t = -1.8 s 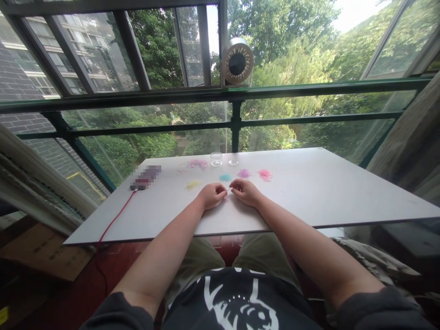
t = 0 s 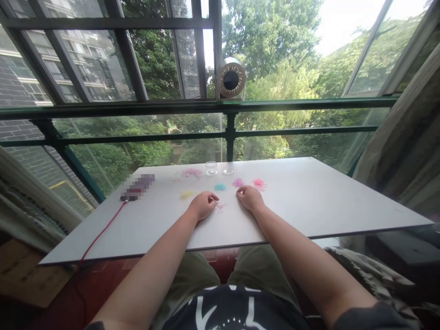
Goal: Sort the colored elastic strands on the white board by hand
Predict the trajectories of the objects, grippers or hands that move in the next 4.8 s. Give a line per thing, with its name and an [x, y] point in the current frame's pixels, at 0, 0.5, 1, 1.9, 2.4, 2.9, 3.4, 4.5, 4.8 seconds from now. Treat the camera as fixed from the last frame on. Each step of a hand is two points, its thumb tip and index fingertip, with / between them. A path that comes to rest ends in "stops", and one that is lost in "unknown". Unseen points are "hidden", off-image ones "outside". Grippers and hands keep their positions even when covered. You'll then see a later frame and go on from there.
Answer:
left hand: [215, 203]/[218, 201] [214, 203]/[218, 202] [214, 203]/[219, 200] [217, 206]/[221, 204] [218, 203]/[219, 203] [219, 203]/[220, 204] [219, 205]/[221, 204] [223, 205]/[221, 204] [224, 205]/[222, 205]
right hand: [238, 193]/[237, 194] [245, 186]/[243, 185] [229, 204]/[228, 202] [229, 198]/[227, 199] [227, 198]/[229, 200] [230, 199]/[228, 200] [232, 200]/[228, 199] [227, 203]/[226, 203] [224, 204]/[223, 204]

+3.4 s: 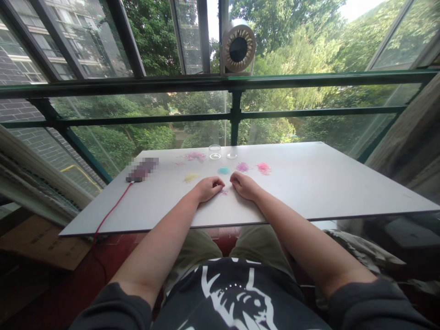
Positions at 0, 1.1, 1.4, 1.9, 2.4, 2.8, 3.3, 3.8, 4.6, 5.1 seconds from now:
right hand: [235, 183]/[231, 182] [230, 186]/[229, 186] [227, 187]/[226, 187] [226, 188]/[228, 186] [228, 185]/[230, 186] [230, 185]/[229, 185] stops

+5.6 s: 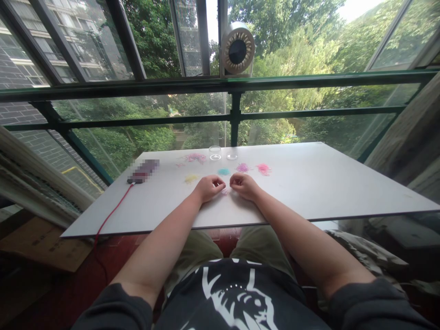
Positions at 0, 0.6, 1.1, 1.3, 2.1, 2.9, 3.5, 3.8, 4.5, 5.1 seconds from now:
pink elastic strand: hidden hidden hidden [230, 186] [246, 175] [254, 171] hidden hidden hidden hidden
right hand: [234, 186]/[231, 187] [233, 186]/[232, 186] [232, 187]/[231, 187] [233, 187]/[231, 187] [249, 176]/[246, 176] [255, 175]/[254, 168] [255, 172]/[251, 167] [251, 173]/[248, 170] [230, 192]/[230, 188] [230, 190]/[230, 191]

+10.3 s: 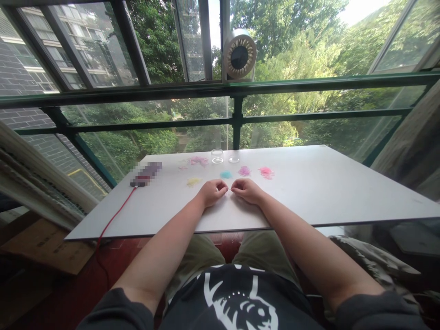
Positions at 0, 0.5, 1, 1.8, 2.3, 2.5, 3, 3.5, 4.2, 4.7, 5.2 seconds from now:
pink elastic strand: hidden hidden hidden hidden hidden [231, 192] [235, 187] [263, 177] hidden hidden hidden
yellow elastic strand: hidden hidden hidden hidden hidden hidden [228, 190] [227, 190] [220, 184] [206, 175] [193, 187]
left hand: [227, 189]/[227, 191] [227, 191]/[226, 192] [226, 189]/[226, 191] [225, 190]/[225, 191] [228, 192]/[228, 193] [228, 192]/[228, 192] [227, 191]/[227, 192] [226, 190]/[226, 192] [215, 189]/[221, 184] [206, 177]/[212, 172] [191, 190]/[190, 189]
right hand: [233, 190]/[232, 192] [234, 191]/[232, 192] [234, 191]/[234, 192] [234, 190]/[234, 192] [231, 193]/[231, 194] [231, 193]/[232, 193] [239, 189]/[237, 190] [266, 179]/[265, 180] [259, 176]/[255, 174] [240, 188]/[236, 189] [241, 188]/[238, 189]

